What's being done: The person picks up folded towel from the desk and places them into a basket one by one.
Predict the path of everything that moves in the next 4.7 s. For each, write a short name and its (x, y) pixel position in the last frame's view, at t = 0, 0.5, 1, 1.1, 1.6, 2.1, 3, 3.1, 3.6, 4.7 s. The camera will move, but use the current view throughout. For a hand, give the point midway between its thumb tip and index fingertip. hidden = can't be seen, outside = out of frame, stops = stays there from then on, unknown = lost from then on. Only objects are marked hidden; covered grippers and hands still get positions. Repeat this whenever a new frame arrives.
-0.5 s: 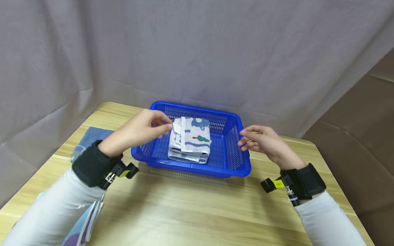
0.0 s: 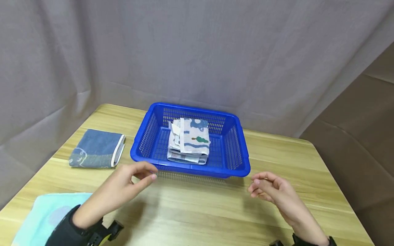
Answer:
light blue polka-dot towel: (49, 217) (49, 217) (49, 217) (49, 217) (49, 217) (49, 217) (49, 217) (49, 217) (70, 216) (135, 209)
left hand: (166, 174) (166, 184) (166, 186) (165, 186) (165, 186) (97, 178) (43, 200) (44, 202) (52, 215) (110, 214)
right hand: (257, 180) (253, 181) (239, 169) (236, 170) stops

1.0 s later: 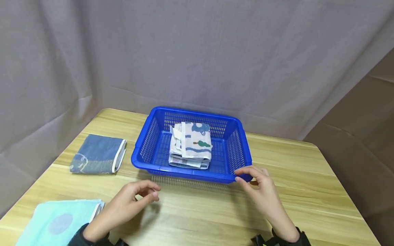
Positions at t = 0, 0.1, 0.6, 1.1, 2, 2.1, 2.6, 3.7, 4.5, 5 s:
light blue polka-dot towel: (58, 228) (58, 228) (58, 228) (58, 228) (58, 228) (58, 228) (66, 230) (131, 225) (166, 226) (181, 230)
left hand: (167, 192) (166, 192) (166, 192) (97, 184) (43, 206) (44, 209) (52, 222) (110, 221) (146, 223) (162, 226)

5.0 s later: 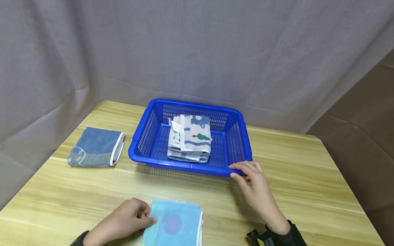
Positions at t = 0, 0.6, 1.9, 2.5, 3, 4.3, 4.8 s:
light blue polka-dot towel: (173, 229) (185, 230) (187, 232) (187, 232) (187, 234) (190, 229) (190, 229)
left hand: (160, 220) (172, 223) (173, 226) (171, 228) (170, 232) (180, 226) (181, 224)
right hand: (237, 170) (236, 170) (226, 220) (215, 231) (214, 230) (213, 221) (210, 221)

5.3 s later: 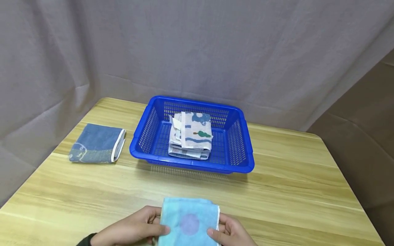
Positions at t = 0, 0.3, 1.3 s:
light blue polka-dot towel: (190, 228) (189, 229) (195, 202)
left hand: (179, 228) (174, 233) (180, 189)

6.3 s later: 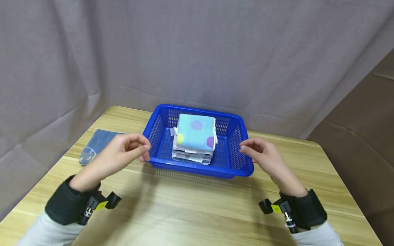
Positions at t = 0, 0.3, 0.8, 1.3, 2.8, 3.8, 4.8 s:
dark blue towel with white trim: (98, 146) (98, 146) (98, 146) (98, 146) (98, 146) (108, 148) (120, 178)

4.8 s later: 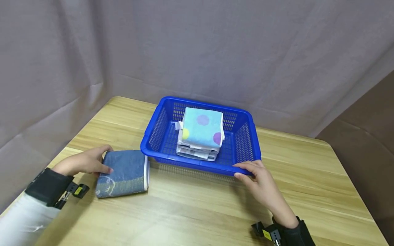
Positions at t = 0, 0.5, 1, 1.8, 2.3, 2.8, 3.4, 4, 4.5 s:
dark blue towel with white trim: (123, 174) (135, 195) (161, 214) (190, 229) stops
left hand: (123, 163) (136, 183) (162, 198) (187, 212) (175, 202) (172, 214) (174, 223) (176, 228) (176, 226)
right hand: (241, 169) (241, 169) (241, 168) (241, 168) (252, 170) (245, 207) (223, 229) (217, 235) (218, 236)

